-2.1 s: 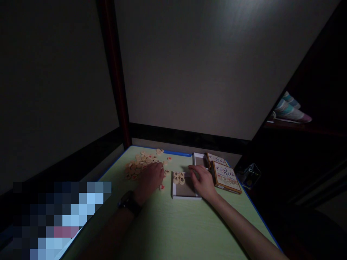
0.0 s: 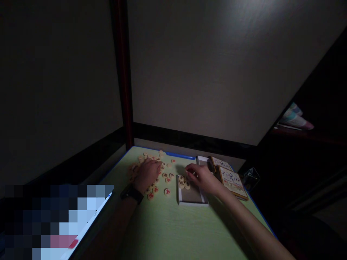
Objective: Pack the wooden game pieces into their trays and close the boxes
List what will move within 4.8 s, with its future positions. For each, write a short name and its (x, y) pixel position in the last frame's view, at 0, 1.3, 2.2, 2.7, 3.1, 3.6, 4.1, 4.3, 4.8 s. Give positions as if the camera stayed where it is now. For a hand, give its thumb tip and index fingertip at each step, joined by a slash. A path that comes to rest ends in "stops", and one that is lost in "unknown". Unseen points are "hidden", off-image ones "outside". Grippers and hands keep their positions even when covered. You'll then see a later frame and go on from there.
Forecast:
round wooden chess piece: (188, 171) (183, 192) (183, 192) (183, 192) (182, 192) hidden hidden hidden hidden
round wooden chess piece: hidden hidden hidden hidden (158, 164) (181, 182) (183, 185) (182, 193) (181, 192)
left hand: (159, 166)/(162, 165) (158, 168)/(162, 165) (159, 171)/(160, 166) (159, 171)/(159, 171) (158, 168)/(159, 166) (184, 186)/(183, 180) (185, 191)/(181, 183) (179, 192)/(174, 188) (175, 195)/(174, 195)
right hand: (187, 172)/(184, 172) (186, 196)/(181, 192) (186, 196)/(178, 193) (185, 196)/(179, 192) (185, 195)/(179, 195) (186, 189)/(181, 180) (184, 190)/(179, 186) (184, 194)/(178, 193) (184, 195)/(178, 192)

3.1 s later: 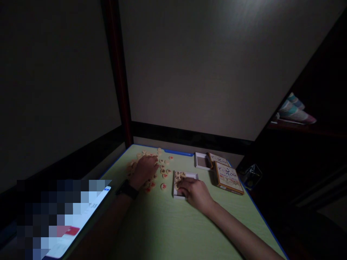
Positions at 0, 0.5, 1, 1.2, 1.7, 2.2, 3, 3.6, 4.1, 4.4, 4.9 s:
round wooden chess piece: (156, 160) (177, 177) (179, 180) (178, 187) (178, 187) (178, 186) stops
left hand: (156, 165)/(157, 163) (180, 181)/(180, 176) (181, 185)/(177, 178) (175, 186)/(171, 183) (172, 190)/(171, 190) (173, 190)/(171, 190) (175, 188)/(170, 189) (175, 189)/(172, 189) (161, 159)/(158, 165) (155, 156)/(156, 159) (139, 153)/(141, 151)
right hand: (182, 190)/(176, 190) (182, 184)/(177, 176) (180, 184)/(176, 182) (180, 189)/(174, 188) (180, 190)/(174, 187) (182, 189)/(175, 184) (184, 191)/(177, 183) (184, 191)/(177, 184) (193, 174)/(190, 172) (196, 171)/(194, 171) (194, 172)/(192, 170)

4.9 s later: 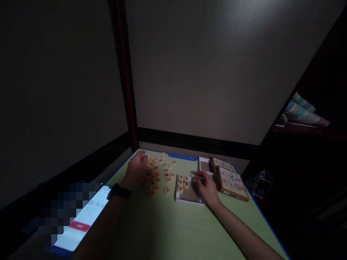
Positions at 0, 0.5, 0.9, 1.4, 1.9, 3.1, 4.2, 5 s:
round wooden chess piece: hidden hidden hidden hidden hidden hidden (157, 178) (173, 179)
left hand: (144, 157)/(146, 155) (151, 169)/(151, 171) (152, 170)/(151, 171) (164, 171)/(163, 170) (159, 168)/(161, 169) (146, 186)/(151, 185) (153, 179)/(155, 179) (162, 178)/(162, 174)
right hand: (197, 177)/(195, 174) (196, 177)/(194, 175) (196, 177)/(194, 176) (196, 177)/(194, 176) (196, 176)/(194, 176) (162, 182)/(156, 183) (161, 182)/(156, 180) (172, 180)/(171, 179)

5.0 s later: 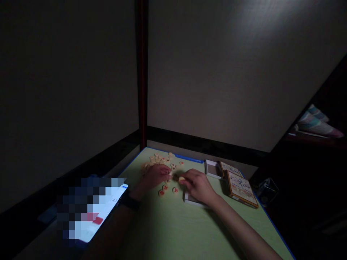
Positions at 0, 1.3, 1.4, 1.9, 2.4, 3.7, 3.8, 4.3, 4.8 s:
round wooden chess piece: (182, 180) (196, 195) (196, 196) (195, 195) (194, 194) (194, 193) (193, 193) (194, 192) hidden
round wooden chess piece: (170, 173) (168, 179) (168, 179) (168, 179) (168, 179) (168, 178) (169, 176) (176, 178) (187, 193)
left hand: (171, 178)/(171, 174) (168, 182)/(167, 181) (168, 182)/(167, 180) (168, 182)/(167, 181) (168, 182)/(167, 181) (168, 182)/(170, 177) (168, 181)/(171, 176) (178, 184)/(176, 176) (187, 197)/(182, 185)
right hand: (181, 181)/(179, 180) (197, 198)/(191, 195) (195, 199)/(193, 196) (195, 200)/(191, 196) (192, 199)/(195, 197) (196, 196)/(197, 198) (196, 196)/(197, 197) (196, 194)/(195, 191) (186, 196)/(180, 188)

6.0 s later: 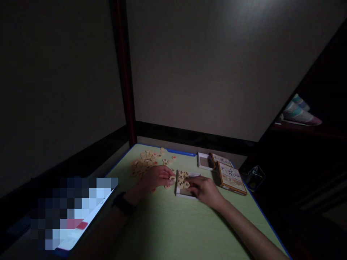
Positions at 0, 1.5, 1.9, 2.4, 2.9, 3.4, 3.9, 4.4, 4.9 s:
round wooden chess piece: (172, 178) (179, 191) (180, 191) (180, 191) (180, 191) hidden hidden hidden hidden
round wooden chess piece: hidden hidden hidden (168, 173) (168, 173) (168, 173) (169, 165) (187, 188) (181, 189)
left hand: (175, 184)/(172, 177) (176, 194)/(174, 199) (176, 194)/(175, 198) (177, 195)/(175, 198) (159, 165)/(161, 165) (155, 169)/(156, 168) (158, 169)/(159, 172) (172, 180)/(173, 185) (174, 184)/(174, 188)
right hand: (189, 187)/(184, 182) (188, 192)/(184, 193) (187, 192)/(182, 195) (195, 187)/(192, 186) (193, 189)/(190, 188) (174, 170)/(174, 169) (174, 165)/(173, 166) (190, 190)/(182, 188) (193, 199)/(177, 192)

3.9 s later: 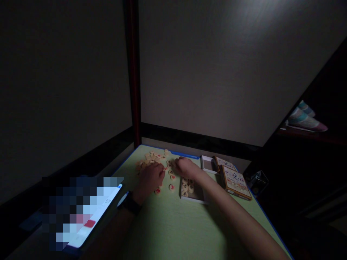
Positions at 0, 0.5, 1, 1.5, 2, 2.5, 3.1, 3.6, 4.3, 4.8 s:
round wooden chess piece: (174, 167) (192, 190) (186, 192) stops
left hand: (163, 171)/(163, 173) (176, 182)/(177, 187) (178, 186)/(178, 190) (180, 191)/(178, 194) (145, 166)/(148, 164) (145, 168)/(148, 168) (143, 167)/(143, 169) (149, 171)/(152, 170) (147, 170)/(151, 168) (147, 170)/(151, 172)
right hand: (178, 167)/(177, 168) (194, 193)/(186, 190) (197, 202)/(181, 194) (197, 202)/(181, 195) (197, 182)/(188, 181) (160, 169)/(158, 171) (163, 168)/(156, 170) unknown

